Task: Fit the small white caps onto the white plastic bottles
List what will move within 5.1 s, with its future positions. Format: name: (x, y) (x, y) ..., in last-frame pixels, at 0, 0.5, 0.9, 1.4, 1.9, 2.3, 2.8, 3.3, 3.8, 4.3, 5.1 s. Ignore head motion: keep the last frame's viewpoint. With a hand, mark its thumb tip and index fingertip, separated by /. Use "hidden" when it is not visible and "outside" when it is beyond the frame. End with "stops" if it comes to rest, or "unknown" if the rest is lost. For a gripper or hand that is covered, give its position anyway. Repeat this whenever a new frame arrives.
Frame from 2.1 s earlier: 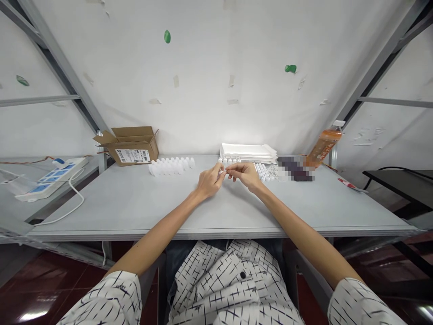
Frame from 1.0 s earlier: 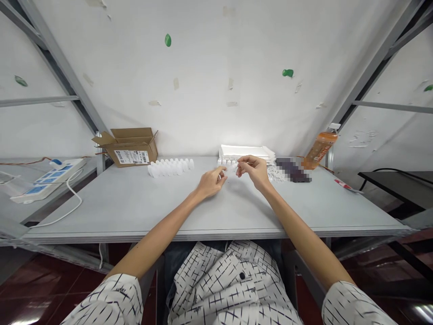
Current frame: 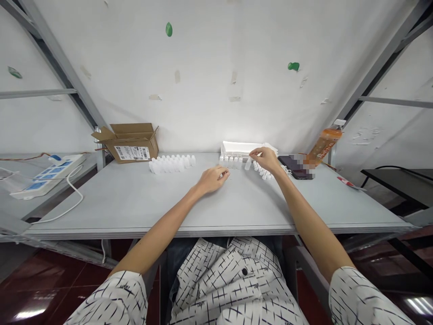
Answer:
small white plastic bottle: hidden hidden hidden hidden hidden hidden hidden (182, 165) (198, 168) (202, 167) (204, 162)
left hand: (227, 173)/(228, 177) (227, 173)/(227, 178) (227, 174)/(227, 179) (227, 174)/(226, 180) (214, 162)/(216, 162) (176, 153)/(175, 154) (180, 161)/(179, 161) (183, 163)/(182, 163) (200, 166)/(199, 164) (206, 170)/(202, 171) (210, 163)/(203, 169)
right hand: (252, 156)/(249, 156) (249, 156)/(245, 157) (249, 156)/(245, 156) (248, 156)/(244, 157) (248, 156)/(245, 157) (250, 155)/(247, 155) (261, 153)/(258, 154) (280, 150)/(277, 152) (277, 164)/(278, 164) (272, 169)/(271, 168) (283, 156)/(280, 155)

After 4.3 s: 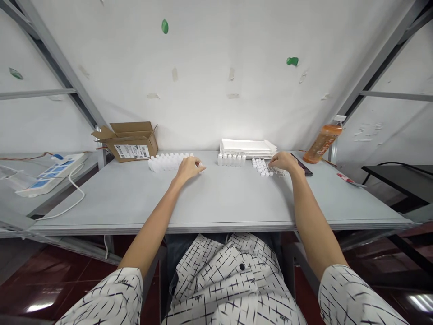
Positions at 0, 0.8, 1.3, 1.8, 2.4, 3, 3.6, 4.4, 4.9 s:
small white plastic bottle: (201, 165) (203, 160) (219, 170) (223, 172) stops
tiny translucent dropper tip: hidden (280, 150) (249, 155) (229, 167) (226, 170) (225, 170) (225, 171) (223, 169) hidden
left hand: (204, 168)/(201, 169) (208, 161)/(201, 167) (223, 171)/(213, 176) (228, 175)/(216, 179) (228, 177)/(217, 182) (227, 176)/(218, 181) (226, 176)/(219, 181) (225, 172)/(222, 171) (225, 172)/(223, 169)
right hand: (271, 166)/(270, 165) (281, 153)/(279, 152) (250, 155)/(251, 157) (231, 169)/(231, 171) (229, 171)/(226, 172) (227, 174)/(223, 172) (227, 175)/(219, 171) (223, 169)/(222, 169) (226, 164)/(226, 167)

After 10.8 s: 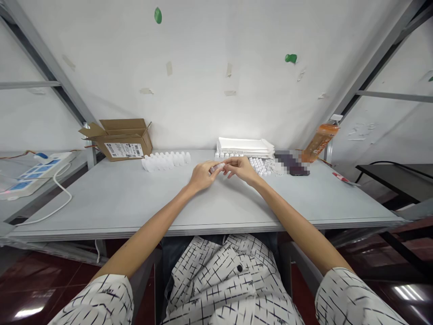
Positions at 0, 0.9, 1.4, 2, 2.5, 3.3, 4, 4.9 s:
small white cap: hidden hidden hidden hidden hidden hidden (260, 170) (248, 176)
left hand: (222, 168)/(223, 166) (222, 170)/(222, 167) (217, 171)/(219, 170) (221, 165)/(221, 164) (221, 160)/(216, 163) (223, 170)/(217, 173) (217, 167)/(218, 164) (217, 167)/(219, 165)
right hand: (223, 168)/(222, 167) (221, 168)/(220, 170) (219, 168)/(219, 170) (224, 164)/(221, 164) (224, 166)/(222, 168) (258, 164)/(263, 168) (262, 170)/(262, 174) (250, 175)/(249, 177)

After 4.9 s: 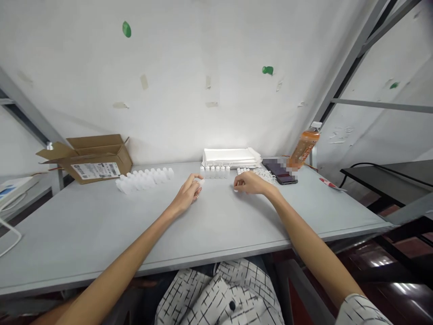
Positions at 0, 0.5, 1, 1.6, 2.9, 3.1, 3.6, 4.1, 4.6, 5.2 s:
small white plastic bottle: (200, 182) (221, 181) (221, 185) (219, 186) (218, 185) (219, 185) (218, 183) (215, 185) (208, 182) (212, 182)
tiny translucent dropper tip: (203, 181) (224, 179) hidden hidden hidden hidden hidden hidden hidden hidden
small white cap: (235, 190) (228, 172) (226, 180) (225, 182) (222, 182) (223, 183) (224, 181) (219, 185) (213, 180) (215, 180)
left hand: (201, 184)/(204, 181) (221, 179)/(222, 179) (220, 184)/(221, 184) (219, 184)/(220, 184) (221, 185)/(222, 182) (221, 185)/(222, 182) (219, 182)/(219, 179) (215, 184)/(217, 177) (209, 181)/(211, 174) (214, 178)/(212, 178)
right hand: (238, 189)/(237, 191) (229, 173)/(228, 176) (225, 182)/(222, 181) (224, 184)/(220, 182) (221, 179)/(232, 192) (221, 179)/(232, 191) (221, 182)/(221, 183) (220, 185)/(219, 186) (212, 181)/(212, 182) (213, 176)/(216, 183)

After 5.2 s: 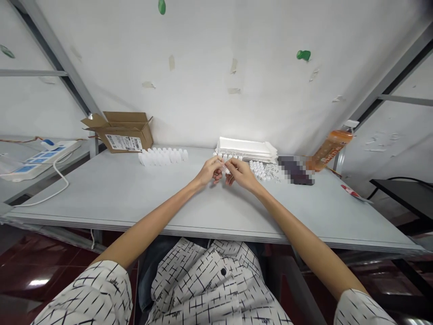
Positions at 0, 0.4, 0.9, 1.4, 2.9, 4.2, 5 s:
left hand: (225, 163)/(222, 164) (228, 165)/(227, 167) (226, 167)/(230, 164) (228, 171)/(228, 169) (224, 170)/(228, 173) (225, 171)/(226, 177) (224, 172)/(222, 179)
right hand: (224, 160)/(226, 168) (228, 163)/(228, 162) (231, 157)/(236, 171) (227, 159)/(231, 173) (230, 165)/(229, 168) (229, 168)/(227, 172) (225, 169)/(224, 174)

